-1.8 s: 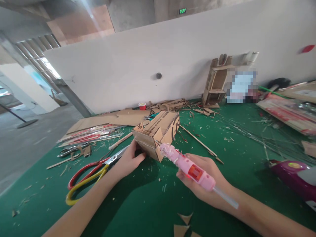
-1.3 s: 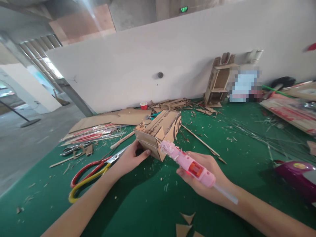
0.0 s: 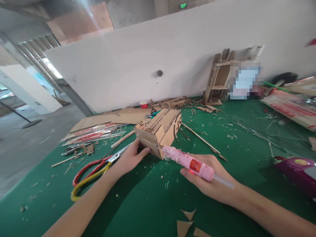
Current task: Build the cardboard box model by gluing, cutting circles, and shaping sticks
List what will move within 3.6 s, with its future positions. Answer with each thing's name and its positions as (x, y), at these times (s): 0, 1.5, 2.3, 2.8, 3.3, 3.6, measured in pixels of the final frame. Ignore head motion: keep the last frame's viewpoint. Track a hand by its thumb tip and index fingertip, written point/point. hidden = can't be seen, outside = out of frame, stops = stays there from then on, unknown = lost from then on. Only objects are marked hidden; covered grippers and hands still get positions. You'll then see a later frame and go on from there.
pink hot glue gun: (189, 163) (192, 152) (192, 157) (194, 161) (192, 158) (192, 160)
right hand: (181, 169)/(195, 176) (184, 159)/(198, 171) (184, 164)/(201, 173) (183, 167)/(196, 175) (180, 165)/(196, 173) (181, 166)/(198, 174)

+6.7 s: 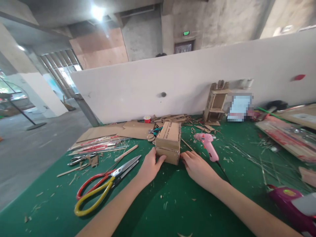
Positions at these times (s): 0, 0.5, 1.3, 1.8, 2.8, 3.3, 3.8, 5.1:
notched cardboard sheet: (136, 130) (136, 130) (136, 130) (136, 130) hidden (138, 129) (135, 122) (130, 121)
left hand: (165, 156)/(163, 152) (167, 160)/(165, 150) (149, 147)/(146, 153) (138, 149)/(138, 149) unknown
right hand: (185, 160)/(182, 160) (188, 158)/(190, 157) (200, 160)/(196, 160) (196, 156)/(196, 157) (194, 161)/(193, 160) (193, 160)/(193, 160) stops

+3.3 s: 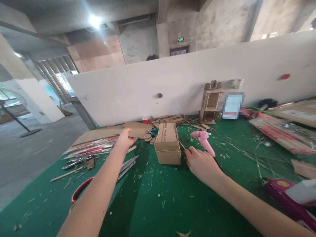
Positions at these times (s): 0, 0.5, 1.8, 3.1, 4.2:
notched cardboard sheet: (135, 130) (131, 123) (126, 121) (127, 145) (127, 145)
left hand: (130, 126)/(132, 127) (127, 124)/(127, 124) (122, 127)/(120, 126) (174, 154)/(172, 147) (175, 152)/(171, 148)
right hand: (189, 157)/(189, 157) (189, 156)/(189, 157) (188, 157)/(188, 157) (179, 156)/(177, 144) (180, 156)/(178, 141)

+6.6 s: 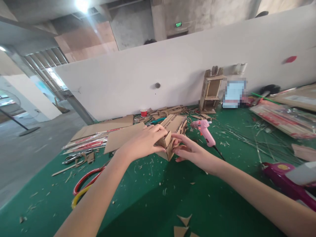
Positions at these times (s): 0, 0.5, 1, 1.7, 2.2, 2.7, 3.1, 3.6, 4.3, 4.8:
cardboard box model: (171, 133) (171, 132) (171, 133) (171, 133) (170, 134) (166, 134) (164, 134) (163, 134) (172, 132) (170, 137)
left hand: (167, 148)/(164, 140) (166, 148)/(176, 130) (165, 148)/(175, 131) (165, 148)/(174, 130) (165, 153)/(172, 125) unknown
right hand: (176, 151)/(171, 137) (177, 147)/(173, 136) (179, 148)/(170, 143) (178, 150)/(172, 145) (180, 145)/(179, 144) (179, 147)/(179, 149) (180, 142)/(176, 138) (173, 156)/(174, 130) (181, 149)/(190, 121) (191, 139)/(190, 122)

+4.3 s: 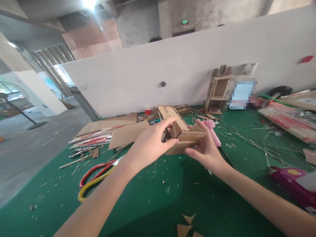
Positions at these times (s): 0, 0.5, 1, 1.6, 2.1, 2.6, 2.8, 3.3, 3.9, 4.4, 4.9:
cardboard box model: (179, 130) (176, 136) (171, 144) (170, 147) (168, 147) (167, 148) (168, 148) (166, 150) (164, 144) stops
left hand: (177, 140)/(180, 121) (193, 147)/(187, 122) (180, 142)/(182, 129) (182, 145)/(185, 136) (183, 143)/(179, 142) (184, 145)/(181, 145) (184, 145)/(181, 145) (181, 149)/(178, 147) (178, 155)/(179, 152) (176, 155)/(178, 156) (175, 154)/(180, 154)
right hand: (187, 148)/(197, 121) (198, 138)/(196, 121) (193, 142)/(186, 128) (190, 145)/(185, 130) (188, 147)/(182, 130) (188, 148)/(183, 130) (188, 148)/(184, 130) (186, 152)/(183, 130) (185, 153)/(182, 128) (185, 153)/(179, 133) (186, 153)/(179, 133)

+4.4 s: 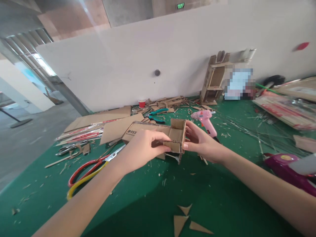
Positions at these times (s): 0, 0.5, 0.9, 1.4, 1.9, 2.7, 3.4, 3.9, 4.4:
cardboard box model: (159, 136) (159, 136) (158, 137) (158, 135) (150, 121) (172, 118) (173, 114) stops
notched cardboard sheet: (118, 129) (118, 129) (118, 129) (118, 129) (118, 129) (118, 129) (118, 129) (122, 128) (88, 107)
left hand: (172, 147)/(174, 148) (171, 146)/(177, 146) (148, 154)/(152, 117) (138, 141)/(139, 111) (134, 109)/(162, 92) (165, 92)/(188, 87) (142, 96)/(168, 82) (115, 133)/(107, 130) (82, 116)/(90, 115)
right hand: (182, 144)/(175, 123) (182, 144)/(175, 123) (186, 140)/(182, 115) (198, 121)/(183, 116) (187, 133)/(181, 120) (193, 123)/(187, 118) (190, 127)/(186, 120) (203, 142)/(208, 146) (191, 162)/(201, 165)

